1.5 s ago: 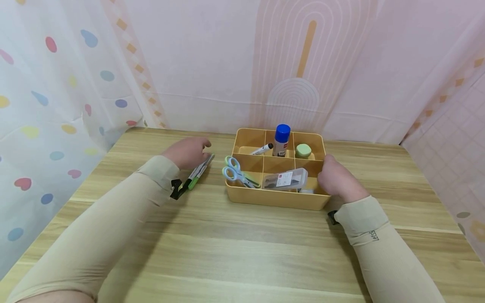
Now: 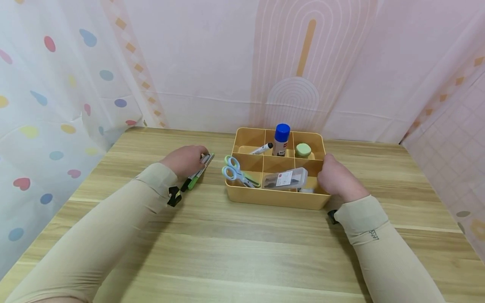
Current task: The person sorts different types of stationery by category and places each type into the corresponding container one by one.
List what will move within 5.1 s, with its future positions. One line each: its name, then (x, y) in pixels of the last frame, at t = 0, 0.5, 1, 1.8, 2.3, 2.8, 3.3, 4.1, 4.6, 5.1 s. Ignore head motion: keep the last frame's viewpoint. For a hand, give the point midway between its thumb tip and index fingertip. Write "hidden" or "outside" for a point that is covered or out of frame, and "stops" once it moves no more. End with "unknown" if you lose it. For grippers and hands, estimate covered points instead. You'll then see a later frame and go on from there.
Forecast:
white marker with black cap: (195, 173) (195, 172) (195, 172) (194, 173) (194, 170) (195, 168) (198, 160) (204, 147) (213, 141) (218, 137)
left hand: (195, 159) (194, 159) (194, 158) (193, 157) (192, 157) (192, 156) (193, 153) (198, 142) (205, 137) (212, 135)

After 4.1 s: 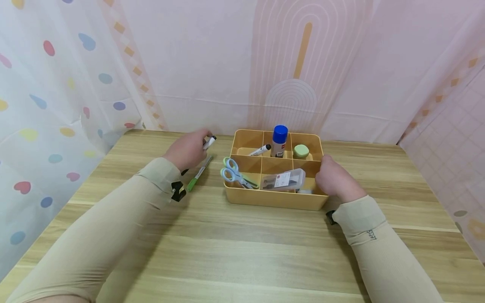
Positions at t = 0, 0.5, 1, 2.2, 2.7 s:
white marker with black cap: (203, 149) (212, 142) (217, 139) (230, 133) hidden
left hand: (197, 144) (204, 139) (211, 137) (223, 132) unknown

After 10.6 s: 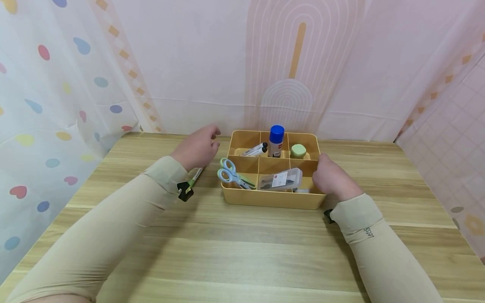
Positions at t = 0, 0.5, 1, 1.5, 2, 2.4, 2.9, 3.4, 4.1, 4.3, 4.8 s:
green and white pen: (197, 175) (197, 175) (197, 175) (195, 178) (196, 177) (197, 176) (201, 172) (205, 165) (209, 152) (210, 149) (213, 141)
left hand: (209, 139) (198, 153) (197, 157) (196, 162) (197, 163) (196, 164) (196, 165) (199, 162) (198, 154) (198, 152) (203, 145)

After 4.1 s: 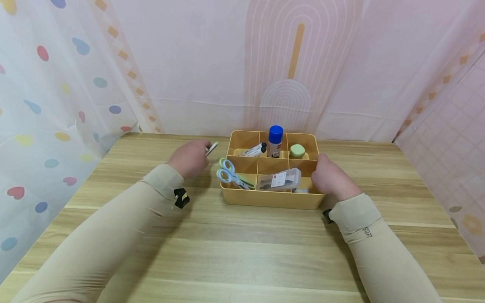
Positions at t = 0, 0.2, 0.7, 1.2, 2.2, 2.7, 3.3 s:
green and white pen: (208, 152) (209, 149) (212, 141) (217, 136) (233, 130) (239, 131) hidden
left hand: (197, 154) (197, 152) (202, 145) (206, 141) (224, 133) (231, 133) unknown

